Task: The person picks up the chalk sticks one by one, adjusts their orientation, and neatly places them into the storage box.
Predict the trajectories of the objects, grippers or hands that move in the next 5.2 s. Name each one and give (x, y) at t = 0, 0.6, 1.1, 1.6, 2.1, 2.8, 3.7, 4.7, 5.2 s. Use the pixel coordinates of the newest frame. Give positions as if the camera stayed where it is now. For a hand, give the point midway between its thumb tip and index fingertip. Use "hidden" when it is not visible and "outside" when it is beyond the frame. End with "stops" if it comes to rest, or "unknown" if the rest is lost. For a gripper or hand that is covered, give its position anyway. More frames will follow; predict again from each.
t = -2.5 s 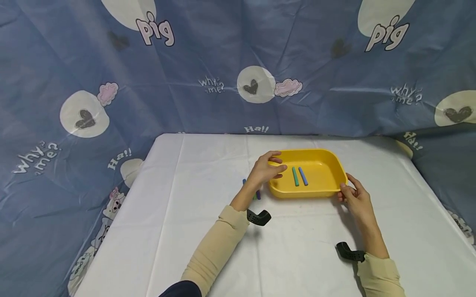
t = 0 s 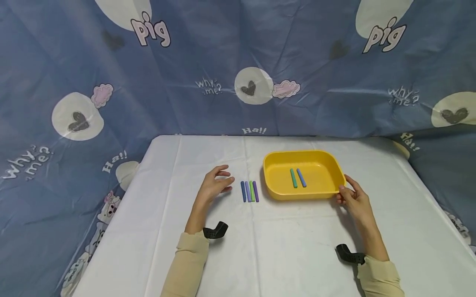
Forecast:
dark blue chalk stick: (243, 191) (243, 191) (243, 191) (243, 191) (245, 190) (245, 183) (254, 169) (270, 167) (280, 165)
left hand: (226, 173) (231, 185) (235, 188) (237, 188) (241, 188) (240, 178) (249, 165) (264, 162) (275, 160)

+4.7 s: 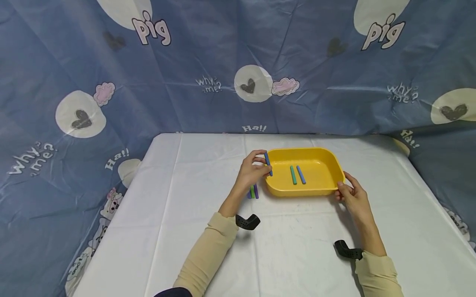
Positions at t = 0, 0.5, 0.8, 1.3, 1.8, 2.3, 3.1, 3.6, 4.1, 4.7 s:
dark blue chalk stick: (269, 163) (278, 162) (282, 162) (286, 162) (290, 163) (293, 164) (293, 168) (291, 171) (291, 172) hidden
left hand: (264, 159) (274, 158) (278, 158) (283, 159) (286, 159) (288, 161) (288, 164) (287, 167) stops

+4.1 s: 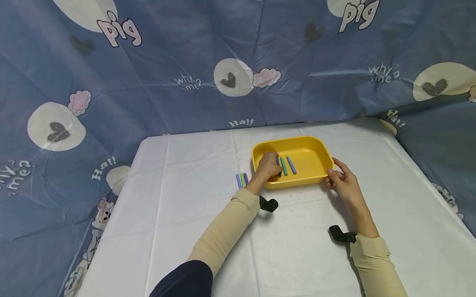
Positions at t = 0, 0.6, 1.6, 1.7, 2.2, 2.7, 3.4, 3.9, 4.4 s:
left hand: (274, 162) (275, 162) (274, 154) (274, 153) (271, 150) (266, 150) (261, 151) (252, 154) (244, 156)

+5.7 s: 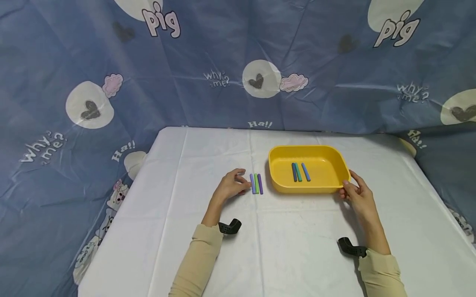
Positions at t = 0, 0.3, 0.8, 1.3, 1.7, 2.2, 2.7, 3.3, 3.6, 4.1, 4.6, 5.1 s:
lavender chalk stick: (253, 184) (253, 184) (254, 183) (250, 183) (247, 176) (253, 168) (264, 164) (271, 162) (274, 161) (280, 160) (285, 160) (288, 160)
left hand: (244, 178) (248, 182) (250, 182) (245, 178) (241, 170) (245, 163) (256, 157) (262, 156) (264, 156) (270, 155) (275, 155) (279, 155)

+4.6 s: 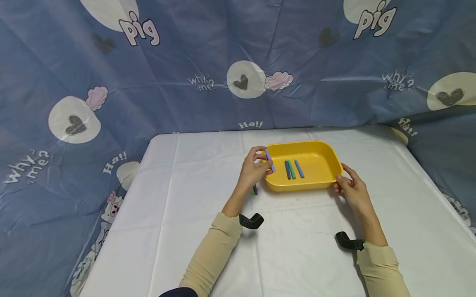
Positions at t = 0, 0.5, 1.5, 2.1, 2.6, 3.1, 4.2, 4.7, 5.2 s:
lavender chalk stick: (270, 160) (274, 160) (279, 160) (285, 162) (284, 164) hidden hidden (282, 171) (282, 171)
left hand: (264, 155) (268, 154) (275, 155) (281, 159) (280, 161) (278, 166) (279, 161) (280, 154) (274, 151)

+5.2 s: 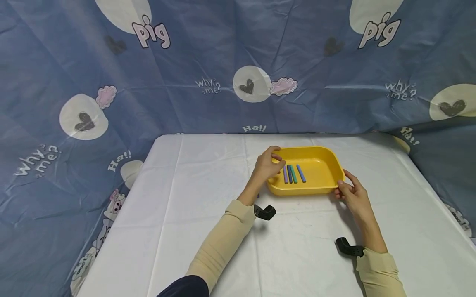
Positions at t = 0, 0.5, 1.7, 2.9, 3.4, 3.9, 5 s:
light green chalk stick: (252, 185) (252, 185) (252, 185) (252, 185) (251, 188) (250, 188) (255, 170)
left hand: (278, 155) (269, 155) (252, 157) (245, 174) (247, 181) (246, 181) (250, 163)

